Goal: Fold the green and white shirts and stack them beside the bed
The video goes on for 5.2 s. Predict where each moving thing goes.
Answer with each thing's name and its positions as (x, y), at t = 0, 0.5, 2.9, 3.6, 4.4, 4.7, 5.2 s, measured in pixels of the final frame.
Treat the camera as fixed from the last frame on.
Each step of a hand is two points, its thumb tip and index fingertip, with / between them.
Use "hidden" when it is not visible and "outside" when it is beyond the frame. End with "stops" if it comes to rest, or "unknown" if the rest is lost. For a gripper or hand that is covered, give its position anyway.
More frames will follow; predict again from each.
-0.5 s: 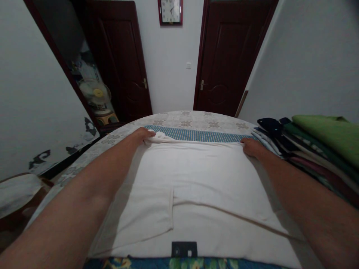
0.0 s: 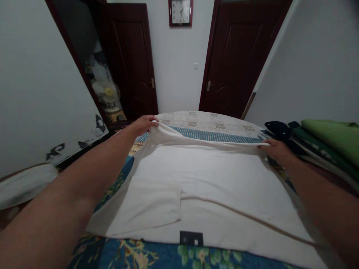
white T-shirt with black print: (199, 191) (209, 195) (194, 190) (193, 187) (199, 193) (200, 191) (201, 188)
left hand: (160, 126)/(158, 122) (152, 138)/(151, 135) (158, 185)/(162, 180) (168, 171)/(166, 161) (171, 175)/(166, 160) (173, 178)/(167, 161) (160, 179)/(161, 165)
right hand: (259, 146)/(260, 145) (275, 166)/(277, 166) (293, 189)/(284, 185) (273, 161)/(272, 163) unknown

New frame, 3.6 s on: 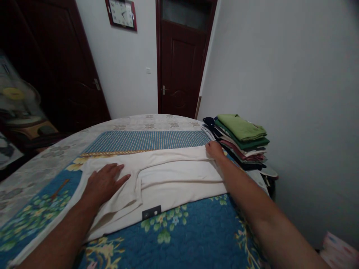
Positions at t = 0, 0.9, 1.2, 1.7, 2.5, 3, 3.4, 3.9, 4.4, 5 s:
white T-shirt with black print: (154, 182) (159, 184) (161, 183) (162, 180) (156, 183) (158, 181) (157, 180) (158, 182) (160, 182) (164, 183)
left hand: (127, 174)/(124, 167) (131, 177)/(124, 166) (132, 178)/(125, 166) (118, 184)/(118, 172) (122, 184)/(125, 176) (127, 193)/(127, 176) (128, 199)/(128, 176) (130, 193)/(129, 176) (143, 193)/(141, 176) (141, 194)/(134, 179)

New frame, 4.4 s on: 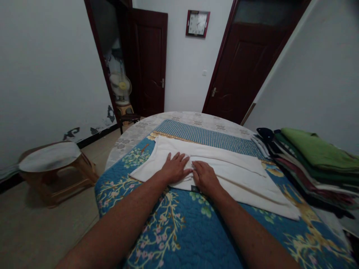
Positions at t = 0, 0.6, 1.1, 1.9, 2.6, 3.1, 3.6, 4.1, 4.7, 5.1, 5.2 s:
white T-shirt with black print: (205, 168) (208, 171) (210, 173) (207, 171) (209, 170) (207, 171) (207, 170) (207, 169) (207, 169) (206, 169) (203, 167)
left hand: (192, 170)/(190, 158) (190, 170)/(185, 158) (182, 163)/(180, 156) (162, 155)/(158, 151) (163, 138)/(160, 132) (161, 140)/(160, 134) (162, 142)/(159, 133) unknown
right hand: (194, 171)/(191, 163) (194, 172)/(191, 164) (193, 179)/(186, 171) (189, 174)/(183, 172) (189, 179)/(183, 175) (189, 178)/(182, 174) (190, 178)/(184, 174) (191, 180)/(185, 175) (196, 170)/(191, 167) (192, 174)/(189, 171) (193, 173)/(190, 167)

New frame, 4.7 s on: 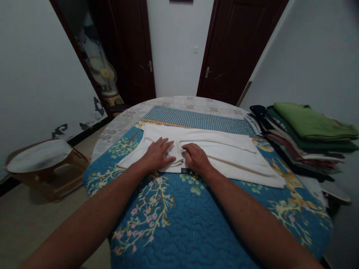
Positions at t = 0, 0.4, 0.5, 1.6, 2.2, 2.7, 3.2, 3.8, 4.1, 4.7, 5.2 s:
white T-shirt with black print: (196, 152) (196, 152) (192, 150) (185, 149) (185, 148) (185, 148) (185, 149) (174, 149) stops
left hand: (173, 157)/(172, 143) (177, 167)/(177, 149) (177, 166)/(177, 149) (173, 161)/(177, 149) (173, 161)/(177, 149) (173, 161)/(177, 149) (174, 161)/(177, 149) (175, 163)/(177, 149) (176, 164)/(177, 150) (175, 163)/(176, 149) (203, 172)/(205, 164)
right hand: (186, 154)/(180, 151) (182, 158)/(178, 155) (182, 157)/(180, 151) (265, 152)/(266, 159) (263, 158)/(260, 153) (259, 157)/(253, 143) (256, 154)/(250, 148) (221, 144)/(217, 139) (202, 149)/(201, 145) (194, 152)/(190, 143) (215, 159)/(214, 150)

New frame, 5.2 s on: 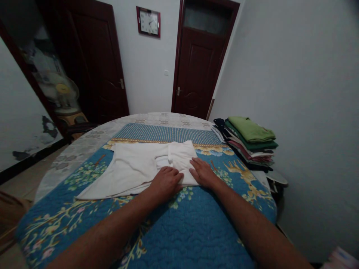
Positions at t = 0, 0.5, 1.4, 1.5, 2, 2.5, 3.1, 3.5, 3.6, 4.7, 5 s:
left hand: (180, 186)/(182, 177) (179, 183)/(178, 186) (179, 158)/(180, 152) (182, 160)/(180, 152) (182, 161)/(178, 152) (181, 160)/(176, 151) (181, 160)/(176, 150) (163, 160)/(165, 152) (146, 155)/(146, 149) (132, 157)/(133, 157) (132, 158)/(134, 158)
right hand: (190, 170)/(189, 162) (190, 155)/(190, 149) (191, 148)/(188, 142) (189, 150)/(187, 145) (183, 152)/(184, 146) (183, 151)/(186, 145) (192, 178)/(195, 166) unknown

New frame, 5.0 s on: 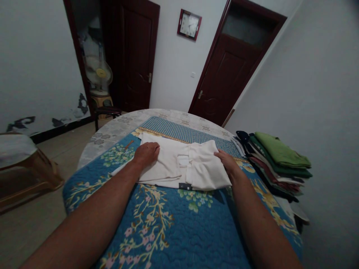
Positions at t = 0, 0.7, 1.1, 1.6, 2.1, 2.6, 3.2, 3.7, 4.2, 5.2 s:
white T-shirt with black print: (177, 163) (161, 162) (161, 161) (163, 161) (160, 162) (158, 162) (160, 163) (161, 161) stops
left hand: (158, 149)/(158, 149) (169, 147)/(169, 151) (161, 161)/(167, 145) (160, 161)/(165, 148) (181, 175)/(181, 161) (175, 182)/(169, 162) (176, 183)/(169, 162) (171, 167)/(169, 159) (170, 141)/(166, 137) (168, 163)/(168, 158)
right hand: (213, 153)/(210, 147) (168, 145)/(173, 140) (183, 152)/(182, 146) (188, 159)/(189, 151) (187, 150)/(184, 143) (176, 144)/(180, 141) (179, 148)/(181, 141) (177, 178)/(178, 164) (177, 180)/(178, 164) (186, 157)/(185, 161)

